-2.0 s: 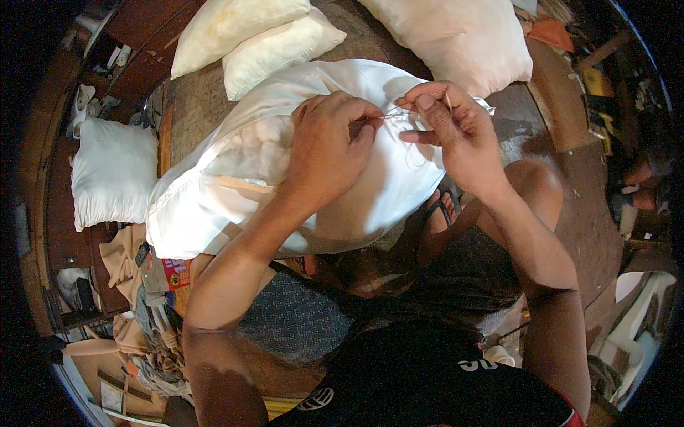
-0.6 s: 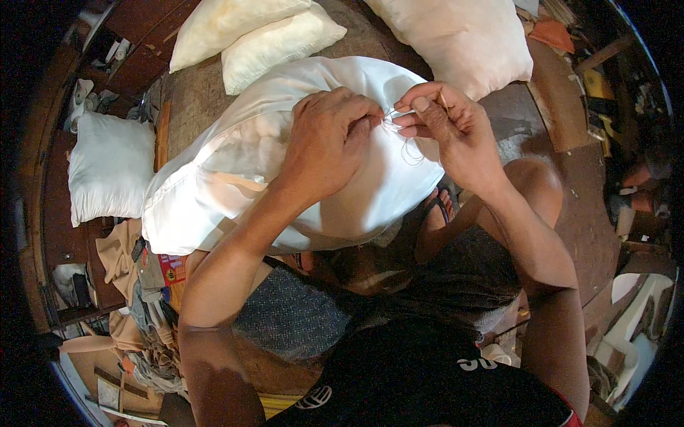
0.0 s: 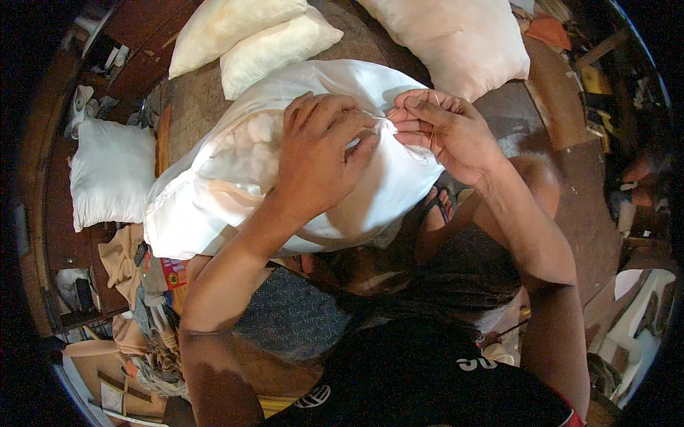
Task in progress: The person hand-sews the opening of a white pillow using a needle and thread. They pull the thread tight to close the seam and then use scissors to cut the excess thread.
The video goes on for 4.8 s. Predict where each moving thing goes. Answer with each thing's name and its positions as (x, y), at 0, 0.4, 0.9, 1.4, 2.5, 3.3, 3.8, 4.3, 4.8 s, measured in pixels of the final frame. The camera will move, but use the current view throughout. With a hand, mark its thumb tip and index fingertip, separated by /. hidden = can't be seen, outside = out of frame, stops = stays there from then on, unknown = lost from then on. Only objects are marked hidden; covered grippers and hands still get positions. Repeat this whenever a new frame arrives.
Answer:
white stuffed pillow with open seam: (273, 160) (338, 180) (319, 163) (317, 153) (348, 161) (353, 178) (267, 164) (273, 162) (276, 161)
sewing needle with thread: (385, 116) (359, 118) (95, 143) (295, 236) (428, 110) (411, 114) (381, 117) stops
left hand: (367, 136)/(363, 127) (349, 132)/(344, 127) (79, 158)/(85, 145) (245, 242)/(226, 216) (348, 136)/(348, 122) (356, 140)/(354, 129) (352, 136)/(358, 123) (361, 134)/(363, 128) (363, 133)/(364, 121)
right hand: (411, 102)/(396, 103) (441, 117)/(427, 107) (473, 120)/(469, 111) (458, 145)/(442, 88) (453, 92)/(440, 89) (431, 98)/(420, 90) (407, 108)/(399, 100) stops

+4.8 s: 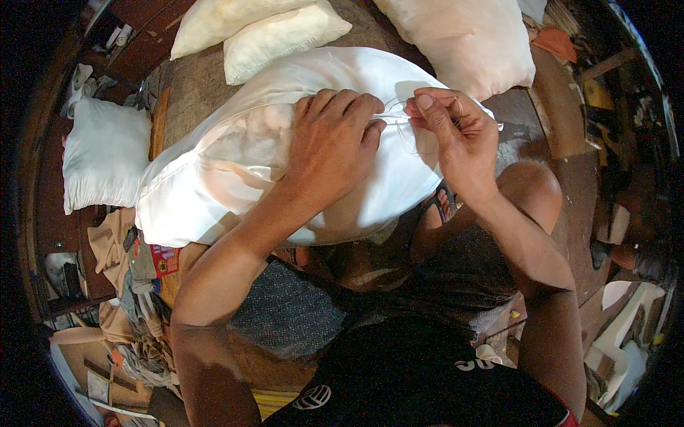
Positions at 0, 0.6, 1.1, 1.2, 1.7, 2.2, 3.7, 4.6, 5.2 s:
white stuffed pillow with open seam: (280, 149) (280, 146) (279, 149) (279, 149) (280, 148) (281, 150) (364, 160) (311, 133) (372, 158)
sewing needle with thread: (395, 117) (398, 114) (394, 114) (395, 114) (395, 117) (396, 122) (376, 120) (353, 225) (438, 106)
left hand: (374, 127)/(376, 115) (372, 130)/(373, 121) (368, 125)/(372, 116) (370, 123)/(375, 113) (369, 124)/(373, 119) (375, 121)/(376, 117) (361, 136)/(363, 121) (324, 227)/(323, 225) (368, 134)/(368, 113)
right hand: (423, 102)/(414, 101) (426, 99)/(415, 96) (422, 100)/(413, 99) (422, 101)/(413, 100) (422, 105)/(412, 104) (422, 101)/(409, 104) (429, 117)/(414, 105) (416, 247)/(391, 162) (457, 92)/(439, 96)

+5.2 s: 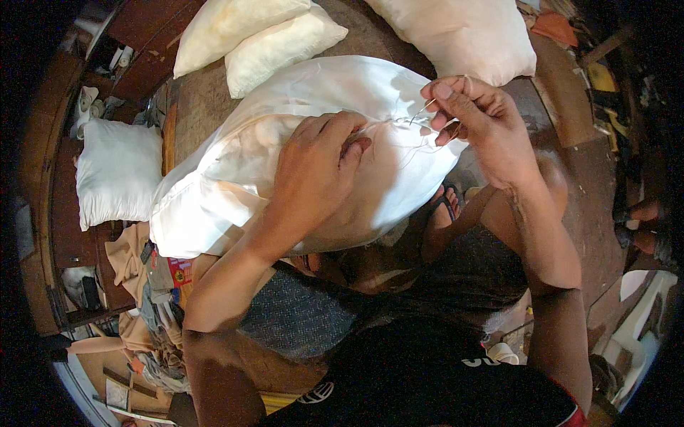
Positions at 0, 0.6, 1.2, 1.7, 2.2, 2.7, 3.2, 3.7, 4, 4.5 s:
white stuffed pillow with open seam: (363, 165) (260, 167) (266, 167) (267, 168) (270, 167) (271, 168) stops
sewing needle with thread: (423, 109) (399, 117) (394, 116) (392, 119) (391, 122) (377, 126) (379, 129) (381, 134) (376, 136) (382, 134)
left hand: (358, 142)/(357, 122) (346, 130)/(343, 124) (361, 140)/(359, 132) (360, 136)/(358, 128) (358, 132)/(359, 128) (353, 137)/(357, 128) (356, 137)/(359, 133) (359, 138)/(360, 131) (361, 140)/(360, 133) (369, 150)/(362, 137)
right hand: (441, 92)/(424, 99) (431, 93)/(417, 96) (441, 87)/(426, 93) (439, 86)/(425, 94) (433, 91)/(419, 95) (407, 105)/(393, 105) (401, 109)/(392, 113) (405, 112)/(391, 119) (394, 127)/(380, 131) (401, 110)/(388, 116)

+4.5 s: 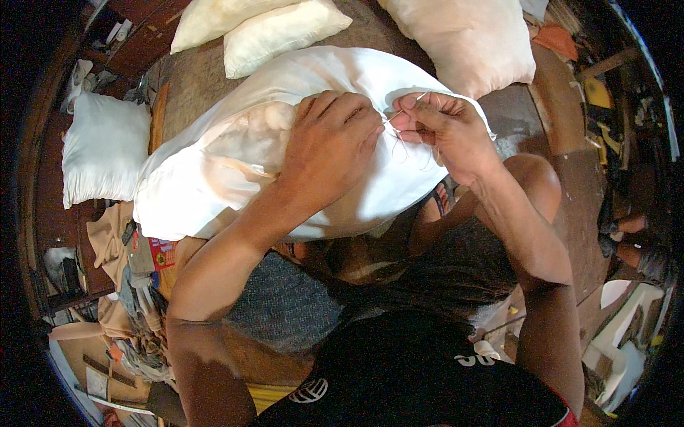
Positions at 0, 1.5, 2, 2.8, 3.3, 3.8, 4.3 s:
white stuffed pillow with open seam: (276, 147) (341, 139) (340, 117) (340, 146) (266, 141) stops
sewing needle with thread: (389, 121) (192, 140) (374, 199) (511, 87) (422, 88) (408, 99) (408, 94)
left hand: (375, 135)/(370, 122) (159, 121)/(155, 106) (356, 210)/(359, 200) (340, 127)/(337, 122) (352, 119)/(356, 106) (360, 116)/(357, 104) (359, 128)/(356, 116)
right hand: (410, 100)/(395, 105) (488, 109)/(480, 100) (400, 209)/(380, 180) (533, 89)/(518, 68) (444, 89)/(428, 85) (434, 95)/(423, 86) (438, 89)/(426, 84)

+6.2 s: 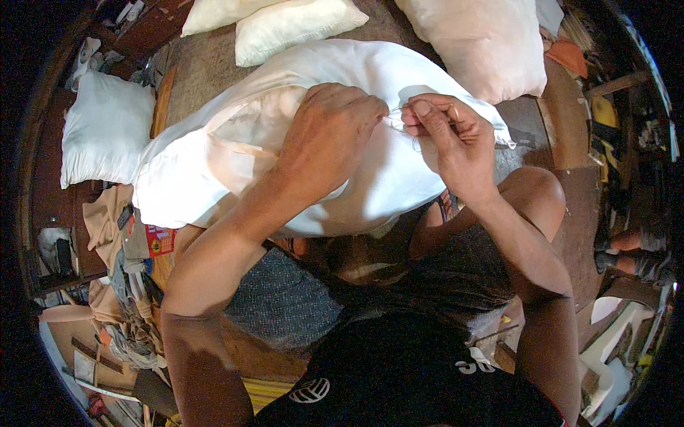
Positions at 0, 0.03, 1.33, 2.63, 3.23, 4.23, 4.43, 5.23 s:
white stuffed pillow with open seam: (276, 144) (276, 144) (283, 147) (272, 142) (319, 145) (334, 90) (358, 146) (358, 154)
sewing needle with thread: (395, 111) (396, 111) (397, 122) (395, 126) (67, 104) (485, 103) (461, 99) (414, 106)
left hand: (377, 121)/(378, 115) (377, 121)/(378, 115) (385, 126)/(386, 120) (374, 144)/(380, 132) (49, 134)/(54, 108) (369, 149)/(376, 129) (346, 144)/(355, 126) (353, 134)/(361, 112)
right hand: (424, 108)/(410, 108) (423, 108)/(409, 108) (420, 110)/(404, 113) (435, 128)/(421, 118) (460, 140)/(451, 132) (504, 104)/(476, 96) (498, 90)/(476, 86) (447, 104)/(428, 103)

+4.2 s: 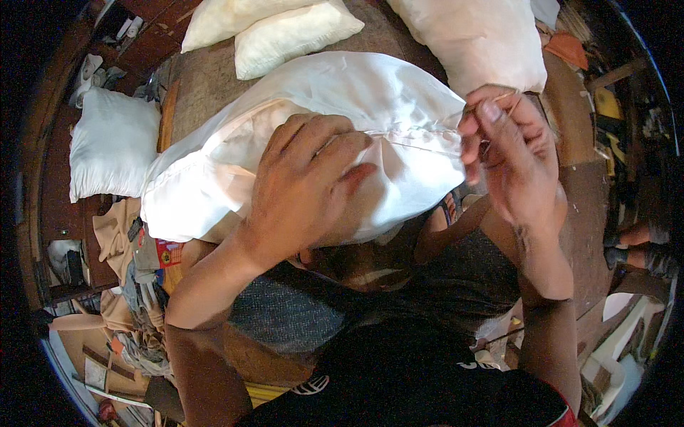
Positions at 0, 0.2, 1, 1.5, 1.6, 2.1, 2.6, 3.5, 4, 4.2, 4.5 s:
white stuffed pillow with open seam: (321, 107) (349, 159) (351, 167) (315, 157) (312, 157) (304, 160) (297, 159) (360, 150) (340, 163) (343, 164) (345, 159)
sewing needle with thread: (470, 109) (448, 106) (402, 115) (411, 119) (412, 119) (417, 120) (416, 122) (413, 121) (412, 123) (413, 123) (426, 114)
left hand: (358, 162)/(363, 143) (337, 158)/(346, 140) (344, 147)/(350, 126) (293, 119)/(295, 99) (292, 119)/(294, 105) (240, 118)/(241, 105) (252, 134)/(258, 121) (355, 154)/(349, 135) (339, 145)/(335, 133) (339, 143)/(336, 130) (338, 134)/(340, 121)
right hand: (489, 108)/(461, 102) (484, 93)/(463, 91) (434, 112)/(416, 112) (436, 114)/(423, 111) (436, 115)/(425, 112) (441, 116)/(430, 115) (442, 116)/(429, 115) (436, 115)/(425, 116) (437, 116)/(424, 115) (440, 117)/(426, 114) (459, 104)/(443, 101)

